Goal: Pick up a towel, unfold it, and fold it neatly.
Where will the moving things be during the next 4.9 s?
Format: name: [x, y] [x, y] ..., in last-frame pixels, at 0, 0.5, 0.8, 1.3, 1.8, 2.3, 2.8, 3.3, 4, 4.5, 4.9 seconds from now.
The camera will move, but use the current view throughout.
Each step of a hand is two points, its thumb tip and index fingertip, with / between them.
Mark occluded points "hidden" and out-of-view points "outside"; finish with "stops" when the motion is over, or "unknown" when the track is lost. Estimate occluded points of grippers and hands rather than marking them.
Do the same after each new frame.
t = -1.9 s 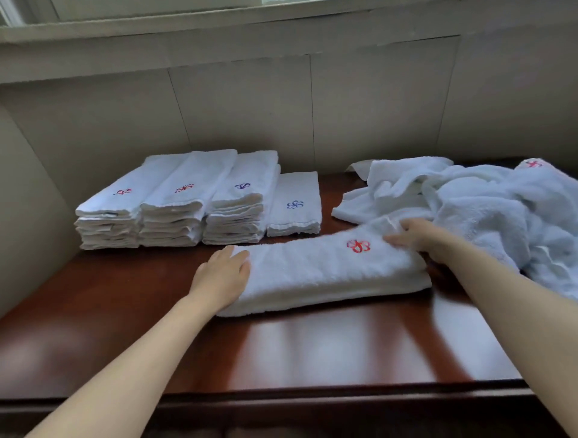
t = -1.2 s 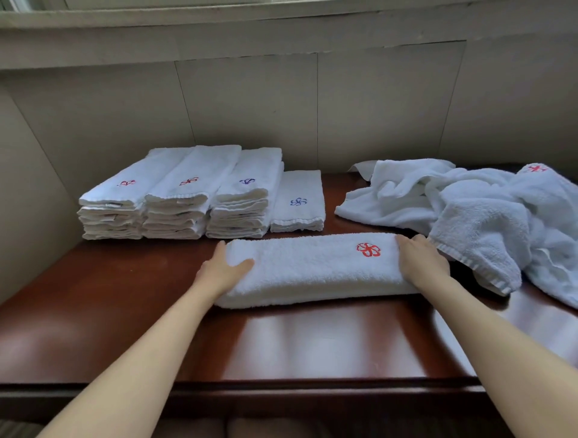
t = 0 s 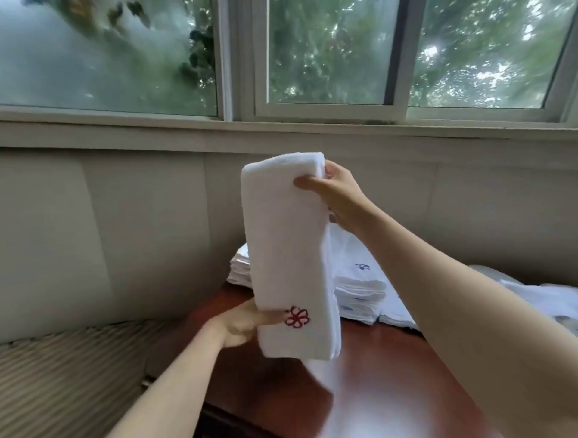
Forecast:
folded white towel with red flower: [289, 257] [276, 218] [273, 202] [271, 235] [269, 237] [275, 242] [277, 239] [274, 232] [281, 235] stops
left hand: [290, 324]/[294, 301] [267, 257]/[269, 244] [257, 211]/[263, 217] [271, 226]/[270, 228] [256, 226]/[248, 229] [261, 235]/[251, 237] [260, 240]/[264, 228] [278, 250]/[282, 244] [293, 299]/[298, 301] [422, 364]/[430, 366] [526, 398]/[536, 400]
right hand: [297, 183]/[297, 173] [277, 156]/[277, 153] [298, 156]/[300, 156] [290, 220]/[297, 224] [289, 224]/[292, 227] [293, 211]/[306, 217] [307, 218]/[314, 216] [271, 232]/[272, 227] [331, 309]/[329, 316] [455, 379]/[442, 372] outside

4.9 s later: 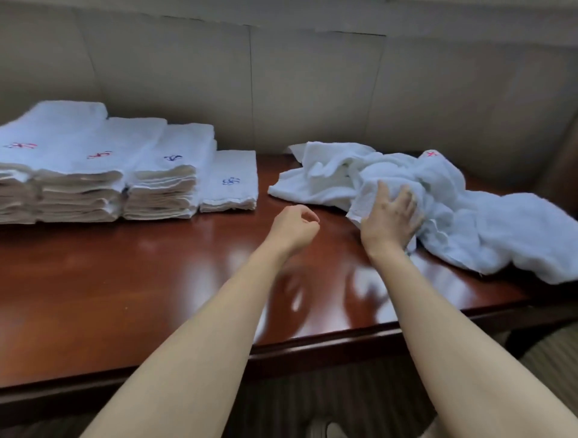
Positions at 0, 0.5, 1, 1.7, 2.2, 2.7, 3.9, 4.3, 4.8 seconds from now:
white towel with red flower and tag: [402, 212] [407, 222] [295, 244] [261, 260] [205, 235] [203, 248] [89, 265] [86, 268] [56, 284]
fluffy white towel: [524, 230] [524, 230] [446, 249] [398, 263] [482, 261] [407, 245] stops
left hand: [309, 224]/[318, 223] [328, 190]/[338, 201] [178, 213]/[187, 214] [289, 265]/[279, 249] [228, 233]/[228, 217] [205, 267]/[216, 234] [36, 274]/[26, 271] [16, 276]/[14, 258] outside
right hand: [374, 214]/[380, 188] [330, 219]/[335, 231] [278, 249]/[268, 235] [282, 238]/[278, 237] [384, 234]/[382, 243] [246, 257]/[242, 235] [182, 228]/[178, 215] [127, 253]/[96, 233] [123, 245]/[117, 242]

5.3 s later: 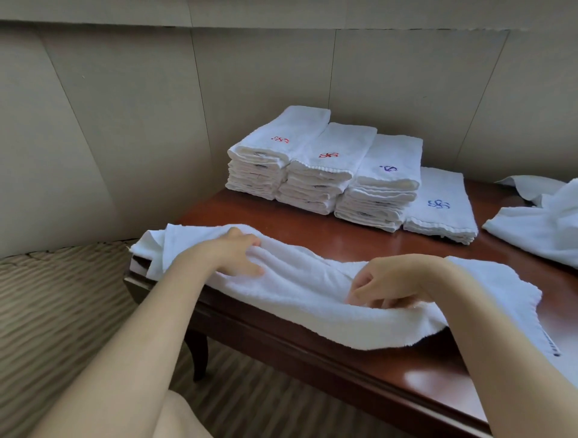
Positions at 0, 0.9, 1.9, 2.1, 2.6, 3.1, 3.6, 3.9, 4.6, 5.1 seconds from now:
white towel with red flower and tag: [334, 294] [334, 283] [322, 269] [351, 304] [343, 306] [338, 335] [348, 285] [341, 288] [343, 275] [356, 284]
left hand: [262, 267]/[260, 244] [280, 241]/[281, 235] [449, 313]/[429, 297] [455, 286]/[437, 311] [271, 238]/[271, 236] [221, 282]/[229, 277] [296, 228]/[295, 211] [291, 229]/[289, 217] [512, 346]/[512, 314] [514, 345]/[522, 320]
right hand: [345, 304]/[349, 307] [377, 269]/[377, 267] [498, 289]/[499, 289] [522, 276]/[534, 296] [432, 278]/[427, 257] [424, 281]/[435, 289] [432, 253]/[442, 232] [401, 243]/[400, 232] outside outside

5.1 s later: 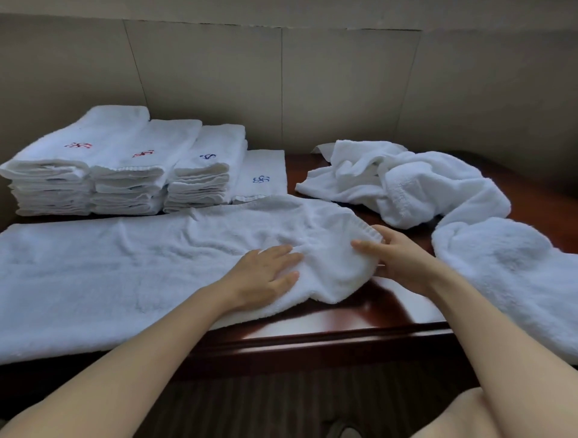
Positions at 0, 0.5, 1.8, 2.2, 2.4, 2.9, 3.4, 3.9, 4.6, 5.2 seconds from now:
white towel with red flower and tag: [176, 271] [184, 271] [176, 272] [176, 272] [171, 281] [188, 281] [167, 291] [169, 302] [175, 295] [187, 293]
left hand: [297, 272]/[305, 252] [298, 286]/[303, 257] [41, 279]/[33, 258] [45, 260]/[39, 241] [93, 234]/[104, 228] [105, 234]/[111, 225] outside/[22, 264] outside/[16, 305] outside outside
right hand: [352, 242]/[349, 238] [400, 256]/[391, 262] [135, 276]/[146, 253] [165, 236]/[166, 242] [233, 216]/[225, 211] [262, 209]/[259, 208] [278, 246]/[268, 239] [286, 300]/[276, 291] [89, 326]/[60, 320] [118, 334]/[89, 329]

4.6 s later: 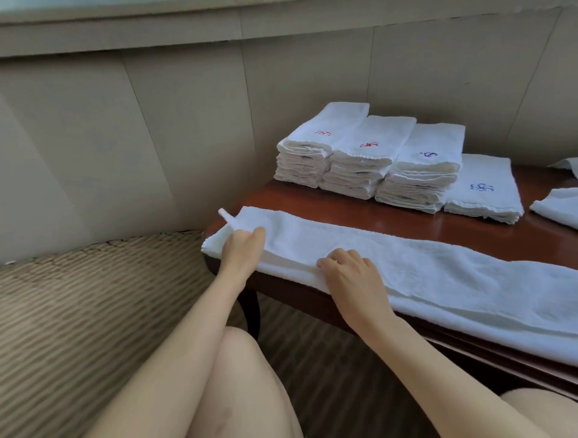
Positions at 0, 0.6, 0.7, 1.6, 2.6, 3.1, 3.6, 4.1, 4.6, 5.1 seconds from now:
white towel with red flower and tag: [411, 275] [419, 279] [420, 280] [404, 278] [416, 281] [395, 275] [397, 279] [397, 279] [399, 270] [385, 263]
left hand: [259, 236]/[261, 246] [248, 246]/[241, 224] [338, 240]/[339, 222] outside [388, 268]/[379, 242] [357, 287]/[355, 271] [356, 293]/[355, 299] [272, 224]/[255, 215] [247, 207]/[231, 211] [359, 219]/[352, 199]
right hand: [336, 273]/[319, 261] [351, 288]/[333, 275] [398, 271]/[383, 259] outside [408, 251]/[397, 239] [374, 294]/[361, 267] [372, 296]/[385, 306] [364, 236]/[373, 235] [356, 219]/[372, 235] [377, 227]/[378, 231]

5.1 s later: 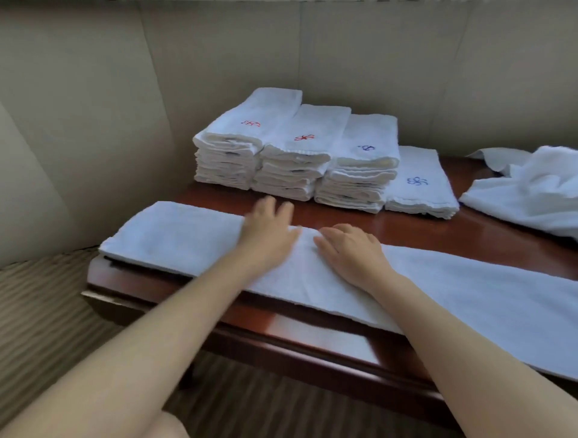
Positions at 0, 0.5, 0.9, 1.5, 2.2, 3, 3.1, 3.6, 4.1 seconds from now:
white towel with red flower and tag: [330, 271] [330, 271] [340, 272] [347, 274] [344, 271] [271, 255] [272, 255] [269, 254] [268, 251]
left hand: [299, 228]/[289, 204] [457, 309]/[437, 265] outside outside [424, 188]/[427, 182] [124, 235]/[113, 201] [123, 232]/[114, 198] [136, 218]/[128, 200] [124, 219]/[121, 223]
right hand: [320, 237]/[321, 239] [547, 284]/[538, 279] outside outside [468, 199]/[464, 206] [220, 213]/[225, 206] [226, 207]/[225, 203] [208, 184]/[210, 176] [197, 198]/[195, 196]

